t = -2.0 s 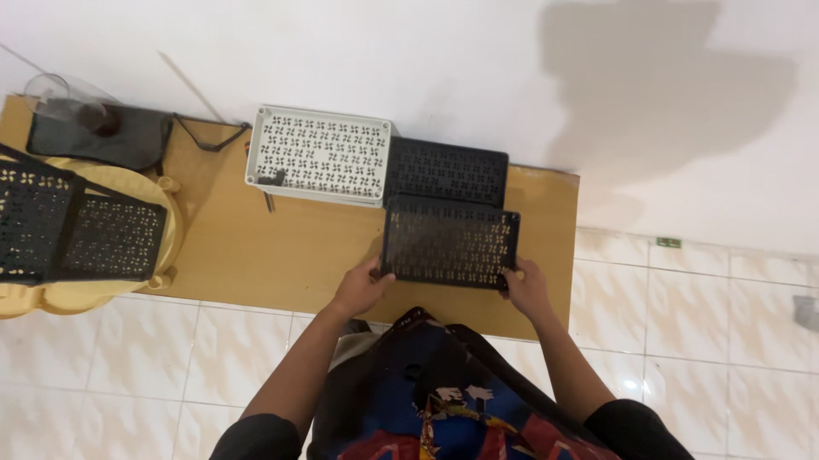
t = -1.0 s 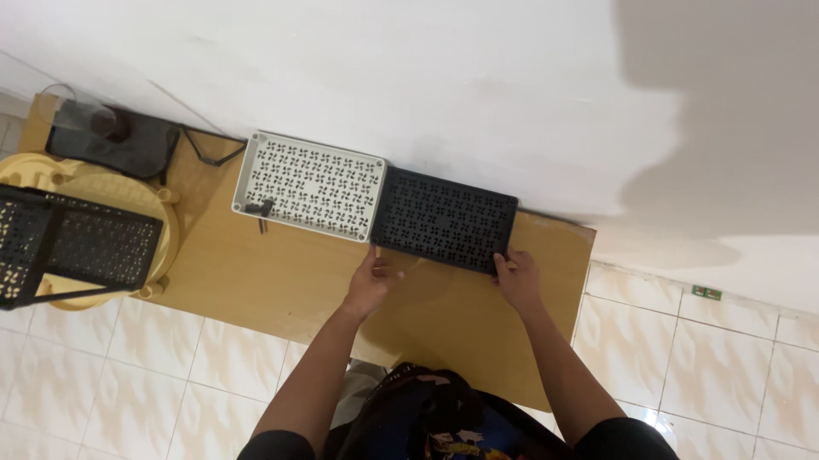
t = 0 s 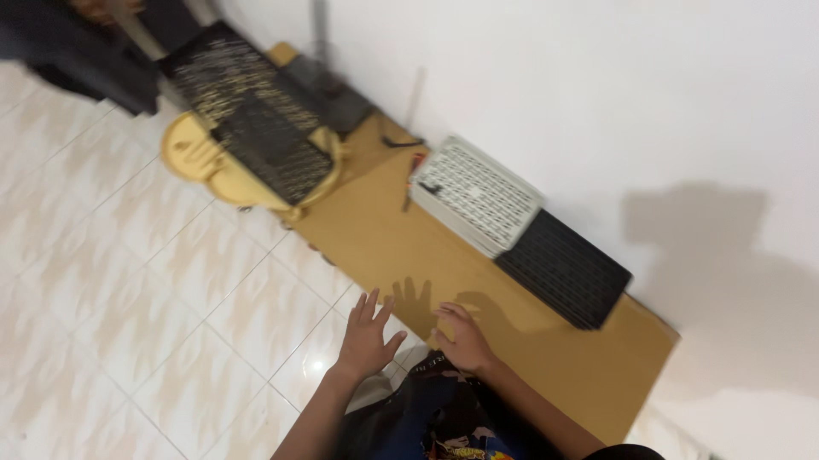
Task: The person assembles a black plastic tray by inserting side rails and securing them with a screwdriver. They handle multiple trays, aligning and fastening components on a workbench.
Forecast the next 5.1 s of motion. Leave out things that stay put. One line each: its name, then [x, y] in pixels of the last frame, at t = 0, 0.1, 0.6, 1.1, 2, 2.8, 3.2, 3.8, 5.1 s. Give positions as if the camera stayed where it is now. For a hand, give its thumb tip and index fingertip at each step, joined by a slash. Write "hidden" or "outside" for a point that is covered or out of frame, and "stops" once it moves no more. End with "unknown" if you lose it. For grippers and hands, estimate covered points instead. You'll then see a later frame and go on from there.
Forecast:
black tiered rack: [250, 109] [250, 109] [250, 109] [249, 115] [332, 220] [324, 233] [301, 242] [302, 242] [294, 244]
black plastic rod: hidden hidden [290, 91] [286, 104] [397, 291] [370, 285] [341, 306] [328, 329] [325, 323]
black plastic rod: [321, 38] [321, 38] [321, 38] [317, 49] [442, 192] [415, 216] [381, 235] [384, 239] [377, 240]
black plastic rod: hidden hidden [201, 5] [200, 10] [257, 91] [274, 135] [248, 160] [248, 164] [241, 170]
left hand: [403, 335]/[391, 296] [381, 343]/[367, 304] [303, 356]/[282, 324] [286, 357]/[264, 333] [306, 318]/[293, 288] [358, 316]/[352, 292] [359, 316]/[354, 297] stops
right hand: [436, 332]/[436, 312] [410, 334]/[409, 315] [335, 216]/[333, 217] [300, 145]/[291, 150] [396, 279]/[394, 273] [394, 284]/[405, 279] [357, 312]/[355, 292] [341, 319]/[334, 312] [351, 298]/[343, 303]

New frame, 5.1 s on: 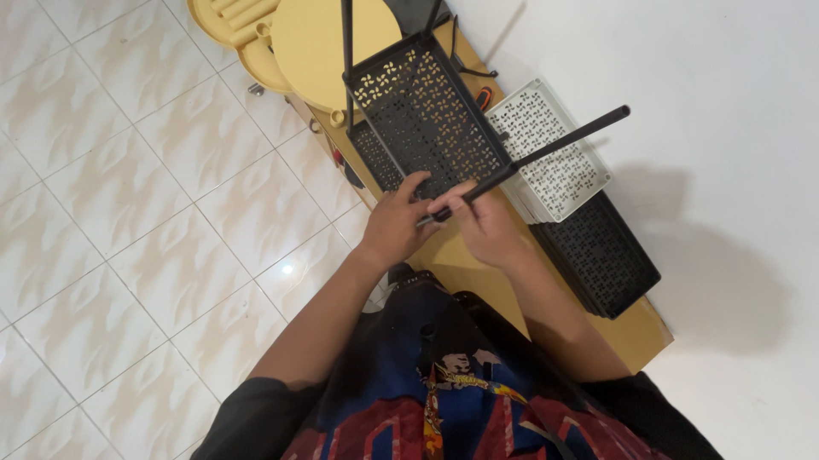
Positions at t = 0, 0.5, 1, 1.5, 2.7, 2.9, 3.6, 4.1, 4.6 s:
black tiered rack: [426, 125] [427, 126] [426, 126] [426, 125] [427, 101] stops
black plastic rod: [435, 216] [456, 223] [461, 224] [509, 191] [522, 251] [523, 243] [488, 280] [528, 267] [584, 247]
black plastic rod: [571, 137] [571, 137] [568, 137] [582, 128] [667, 110] stops
black plastic rod: [434, 15] [436, 13] [433, 14] outside outside stops
left hand: [438, 229]/[435, 210] [438, 226]/[437, 213] [437, 224]/[436, 211] [440, 225]/[437, 208] [499, 230]/[502, 224] [491, 199]/[492, 201] [463, 273]/[463, 266] [499, 255]/[504, 243] [556, 266]/[582, 235]
right hand: [449, 202]/[437, 206] [440, 220]/[434, 221] [442, 221]/[437, 219] [495, 203]/[482, 192] [543, 278]/[551, 271] [556, 285]/[563, 281] [550, 294]/[542, 295] [557, 293]/[556, 282] [608, 279]/[608, 271]

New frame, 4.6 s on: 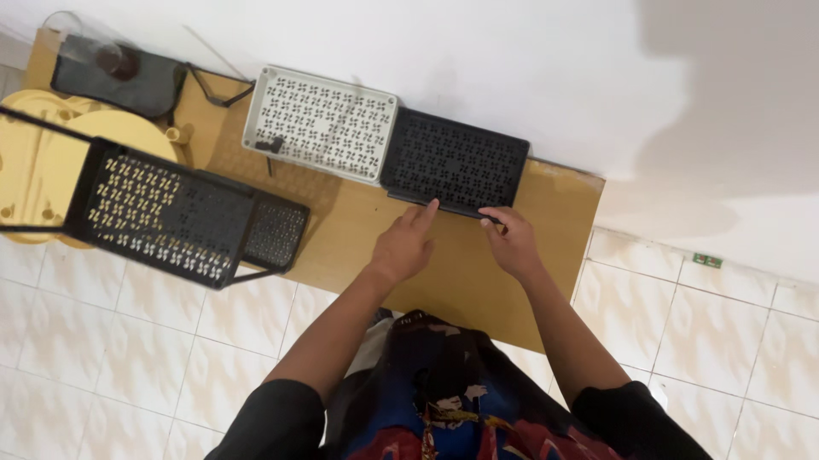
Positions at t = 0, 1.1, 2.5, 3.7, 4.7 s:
black tiered rack: [182, 217] [182, 217] [210, 267] [261, 242] [271, 221]
black plastic rod: [225, 183] hidden [258, 326] [128, 350] [94, 329]
black plastic rod: [45, 124] [45, 124] [158, 129] [372, 232] [372, 233]
left hand: [431, 245]/[433, 200] [422, 277]/[418, 233] [215, 324]/[192, 303] [166, 275]/[182, 254] [187, 291]/[161, 276]
right hand: [484, 221]/[482, 211] [481, 211]/[478, 208] [314, 297]/[299, 284] [271, 294]/[275, 287] [214, 278]/[195, 259]

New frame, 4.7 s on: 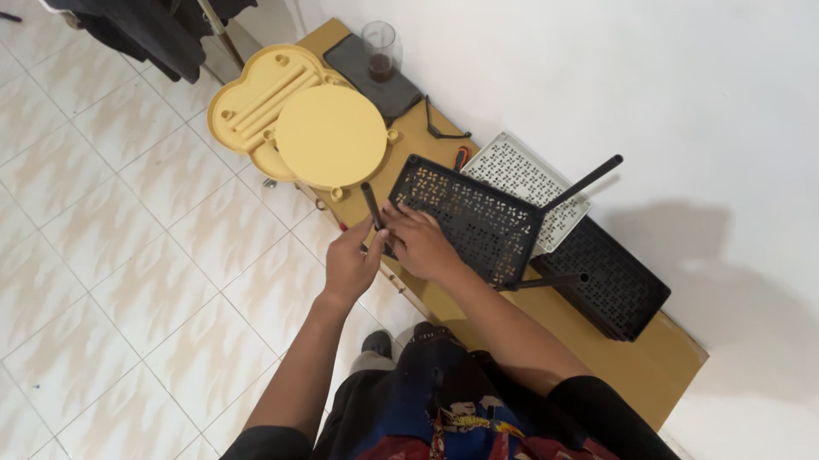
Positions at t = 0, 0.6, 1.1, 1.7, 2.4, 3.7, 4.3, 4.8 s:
black plastic rod: [375, 215] [382, 223] [385, 212] [377, 210] [385, 209] [396, 247] [433, 289] [474, 322]
black plastic rod: [548, 281] [550, 286] [551, 280] [551, 282] [549, 279] [546, 271] [565, 265] [565, 265]
left hand: [386, 233]/[377, 210] [387, 226]/[382, 218] [389, 220]/[384, 217] [388, 225]/[382, 220] [388, 225]/[380, 219] [395, 280]/[396, 261] [402, 296]/[410, 286] [433, 325]/[442, 307]
right hand: [389, 237]/[383, 214] [389, 241]/[384, 219] [392, 240]/[385, 219] [393, 237]/[385, 217] [392, 239]/[385, 226] [409, 246]/[419, 208] [476, 295]/[484, 274] [517, 333]/[523, 329]

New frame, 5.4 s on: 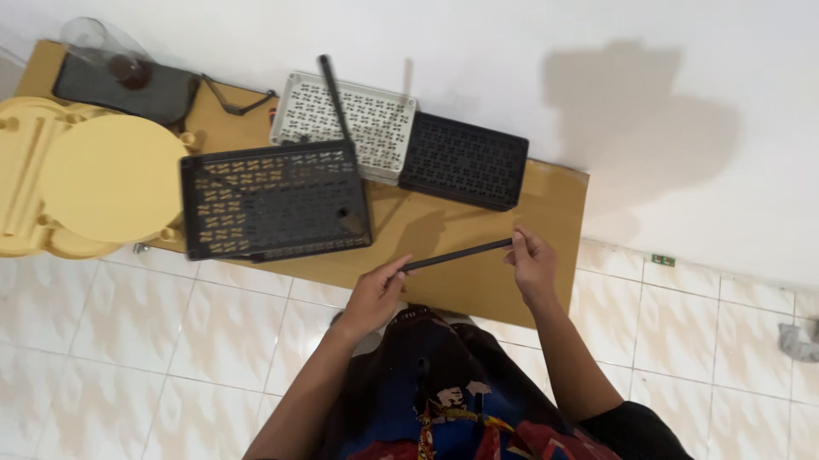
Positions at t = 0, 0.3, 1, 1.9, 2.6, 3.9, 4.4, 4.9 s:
black tiered rack: [276, 202] [276, 202] [276, 202] [276, 202] [276, 202] [262, 187] [277, 182] [275, 177]
black plastic rod: [457, 256] [477, 222] [488, 179] [493, 172] [504, 158] stops
black plastic rod: [352, 226] [352, 226] [352, 226] [352, 226] [352, 226] [242, 267] [231, 278] [230, 294]
left hand: [403, 274]/[411, 254] [420, 229]/[417, 224] [435, 175]/[428, 174] [442, 180]/[429, 163] [448, 249]/[441, 238] [266, 234]/[252, 220] [312, 263]/[294, 242] [322, 258]/[311, 237]
right hand: [517, 235]/[513, 230] [531, 223]/[530, 228] [535, 199]/[529, 203] [530, 204]/[523, 195] [508, 213]/[505, 208] [415, 266]/[412, 259] [347, 256]/[340, 247] [315, 251]/[310, 240]

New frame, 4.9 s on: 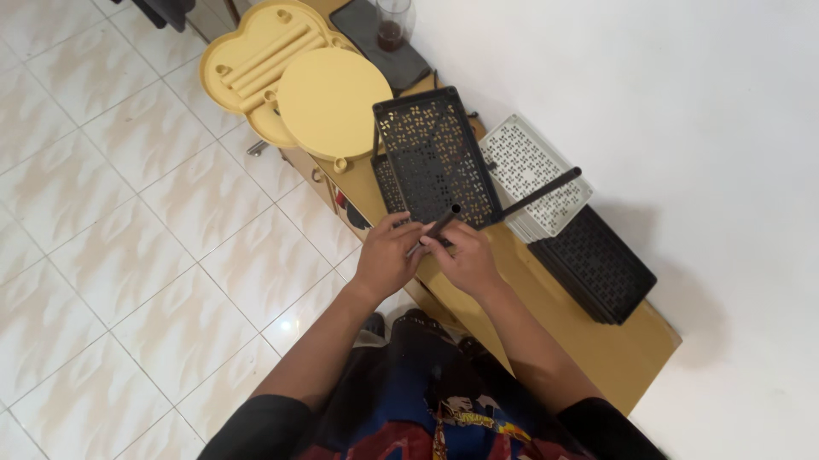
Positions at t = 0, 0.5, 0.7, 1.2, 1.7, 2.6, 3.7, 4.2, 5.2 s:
black plastic rod: [438, 227] [448, 213] [434, 239] [491, 206] [565, 256] [706, 272] [715, 255] [716, 258] hidden
left hand: [425, 249]/[431, 227] [420, 248]/[420, 233] [417, 247]/[419, 234] [413, 247]/[414, 233] [411, 238]/[417, 230] [546, 269]/[549, 243] [569, 268]/[569, 231] [568, 278]/[569, 238] [468, 274]/[462, 244]
right hand: [427, 240]/[429, 229] [422, 235]/[423, 228] [418, 239]/[420, 230] [432, 238]/[426, 231] [511, 283]/[508, 269] [583, 311]/[583, 295] [620, 295]/[620, 284] [624, 304]/[620, 286] [515, 238]/[525, 214]

